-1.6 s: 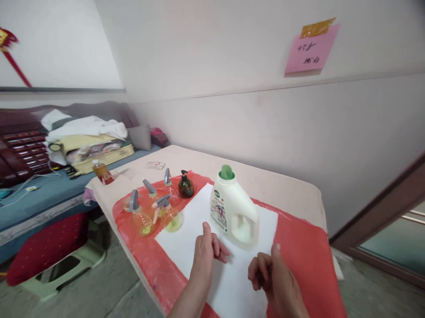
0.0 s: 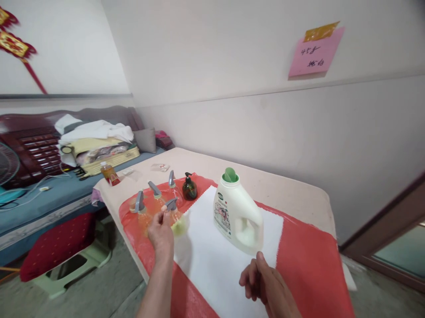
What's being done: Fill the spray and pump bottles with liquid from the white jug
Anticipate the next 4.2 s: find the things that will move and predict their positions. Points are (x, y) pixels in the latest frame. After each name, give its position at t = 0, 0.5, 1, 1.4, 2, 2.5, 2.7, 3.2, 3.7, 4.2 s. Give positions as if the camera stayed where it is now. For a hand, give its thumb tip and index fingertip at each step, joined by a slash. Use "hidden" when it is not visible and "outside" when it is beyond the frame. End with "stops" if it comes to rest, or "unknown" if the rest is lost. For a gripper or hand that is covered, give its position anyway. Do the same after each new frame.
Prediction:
translucent yellow-green spray bottle body: hidden (211, 263) (226, 278) (223, 284) (223, 292) (223, 290) (223, 291) (226, 281) (221, 282) (207, 266)
grey and pink trigger spray head with tube: hidden (203, 218) (222, 228) (220, 232) (217, 236) (218, 234) (218, 234) (224, 235) (175, 205) (149, 205)
right hand: (256, 247)/(254, 286) (234, 277)/(232, 253) (221, 290)/(231, 251) (225, 303)/(224, 253) (228, 305)/(213, 264) (230, 285)/(222, 269) (225, 287)/(219, 265) (226, 297)/(228, 251) (228, 307)/(223, 258) (210, 278)/(219, 247)

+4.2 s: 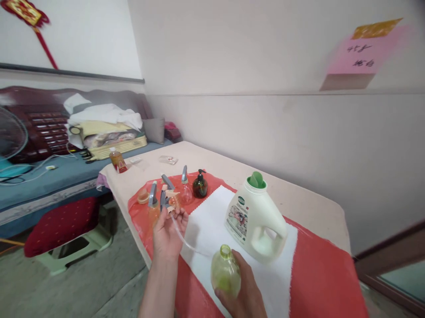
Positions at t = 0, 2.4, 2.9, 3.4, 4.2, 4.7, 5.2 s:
translucent yellow-green spray bottle body: (226, 273) (205, 248) stops
white jug with green spout: (256, 220) (315, 268) stops
right hand: (223, 283)/(233, 251) (285, 259)/(276, 232) (299, 262)/(269, 236) (301, 263)/(267, 238) (296, 258)/(271, 227) (297, 259)/(270, 228) (300, 258)/(272, 228)

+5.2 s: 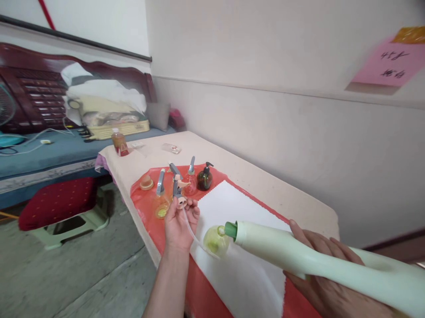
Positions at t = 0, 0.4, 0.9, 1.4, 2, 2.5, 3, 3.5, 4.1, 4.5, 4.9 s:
right hand: (310, 260)/(287, 229) (305, 258)/(286, 228) (309, 259)/(286, 228) (314, 259)/(288, 226) (314, 261)/(288, 229) (311, 259)/(290, 226) (316, 261)/(290, 228) (316, 258)/(289, 227) (320, 264)/(288, 228) unknown

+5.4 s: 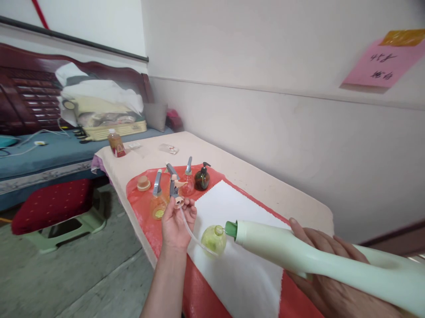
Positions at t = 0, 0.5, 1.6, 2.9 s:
white jug with green spout: (327, 266) (327, 267) hidden (260, 198)
left hand: (175, 197)/(180, 200) (174, 196)/(180, 200) (175, 197)/(180, 201) (193, 197)/(188, 196)

